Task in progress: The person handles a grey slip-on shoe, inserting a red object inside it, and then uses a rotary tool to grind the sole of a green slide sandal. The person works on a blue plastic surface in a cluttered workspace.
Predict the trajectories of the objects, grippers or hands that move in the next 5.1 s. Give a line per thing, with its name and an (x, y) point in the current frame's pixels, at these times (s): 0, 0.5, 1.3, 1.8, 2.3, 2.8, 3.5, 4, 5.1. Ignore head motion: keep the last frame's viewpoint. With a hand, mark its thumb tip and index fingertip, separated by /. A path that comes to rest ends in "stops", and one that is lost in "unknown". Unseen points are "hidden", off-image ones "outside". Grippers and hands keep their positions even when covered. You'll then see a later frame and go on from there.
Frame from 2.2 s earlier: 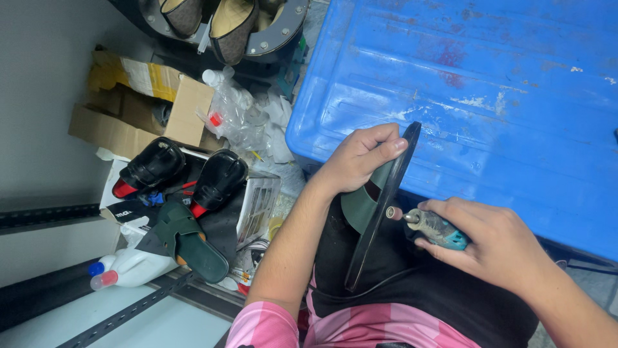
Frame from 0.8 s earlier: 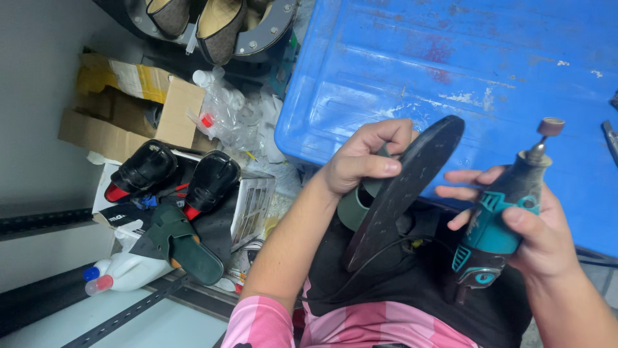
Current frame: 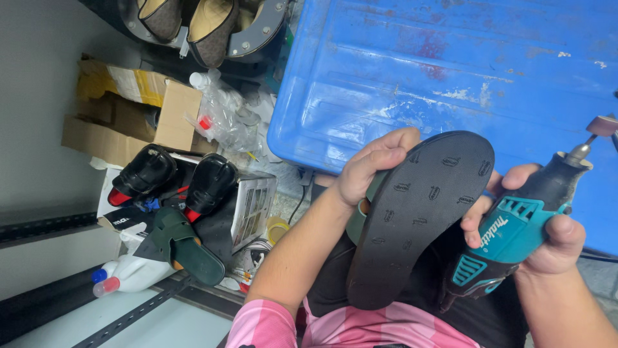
green slide sandal: (413, 215) (419, 196) (416, 173) (418, 154) (418, 167) (419, 170) stops
teal Makita rotary tool: (517, 227) (496, 205) (491, 182) (510, 203) (473, 232) (462, 230) stops
left hand: (401, 151)/(399, 163) (403, 160)/(393, 146) (384, 177)/(407, 148) (406, 155)/(419, 140) (411, 174)/(422, 163) (411, 182)/(420, 175) stops
right hand: (568, 223)/(512, 191) (543, 188)/(497, 168) (540, 150)/(497, 143) (476, 223)/(489, 184) (443, 241)/(458, 208) (439, 237)/(454, 205) (437, 239)/(453, 204) (438, 241)/(454, 205) (442, 239)/(458, 202)

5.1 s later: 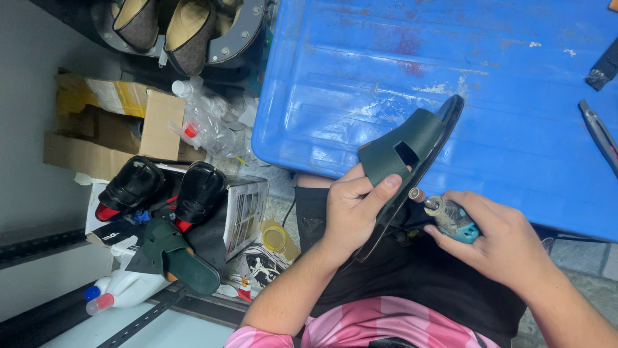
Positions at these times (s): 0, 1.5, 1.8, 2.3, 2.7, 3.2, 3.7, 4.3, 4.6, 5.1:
teal Makita rotary tool: (453, 220) (455, 223) (460, 218) (445, 230) (440, 236) (443, 230) (437, 238) (448, 228) (444, 231) (441, 231)
right hand: (433, 232)/(447, 195) (434, 236)/(447, 198) (440, 232)/(455, 192) (424, 244)/(436, 208) (420, 250)/(429, 211) (424, 245)/(433, 207) (419, 252)/(426, 214) (428, 244)/(438, 206) (425, 246)/(434, 209) (424, 247)/(432, 210)

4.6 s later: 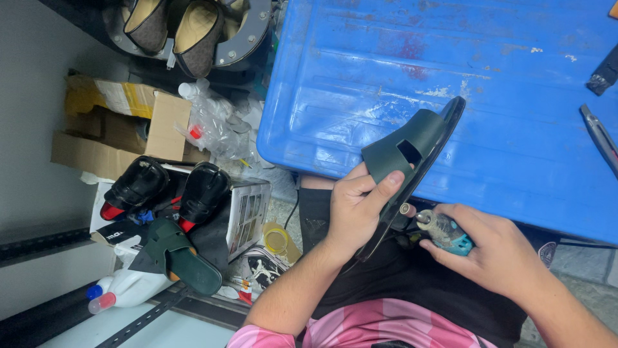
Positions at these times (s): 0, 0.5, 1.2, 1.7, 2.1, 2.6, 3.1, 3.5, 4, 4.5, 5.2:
green slide sandal: (408, 167) (406, 167) (409, 166) (409, 157) stops
left hand: (396, 178)/(409, 178) (396, 176)/(409, 175) (400, 174)/(412, 172) (402, 166)/(412, 162) (404, 168)/(415, 169) (406, 166)/(413, 166) (405, 166)/(413, 163) (404, 166)/(412, 167) (403, 165)/(410, 163) (403, 165)/(410, 163) (402, 163)/(415, 171)

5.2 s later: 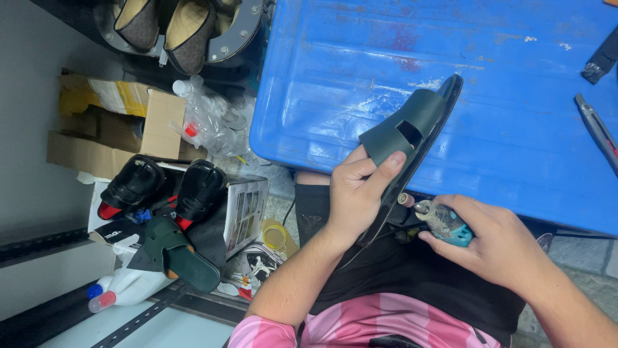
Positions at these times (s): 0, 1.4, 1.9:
teal Makita rotary tool: (445, 223) (466, 231) (445, 235)
left hand: (397, 159)/(410, 167) (398, 175)/(401, 163) (385, 159)/(395, 152)
right hand: (427, 240)/(436, 201) (443, 245)/(452, 209) (426, 249)/(434, 211)

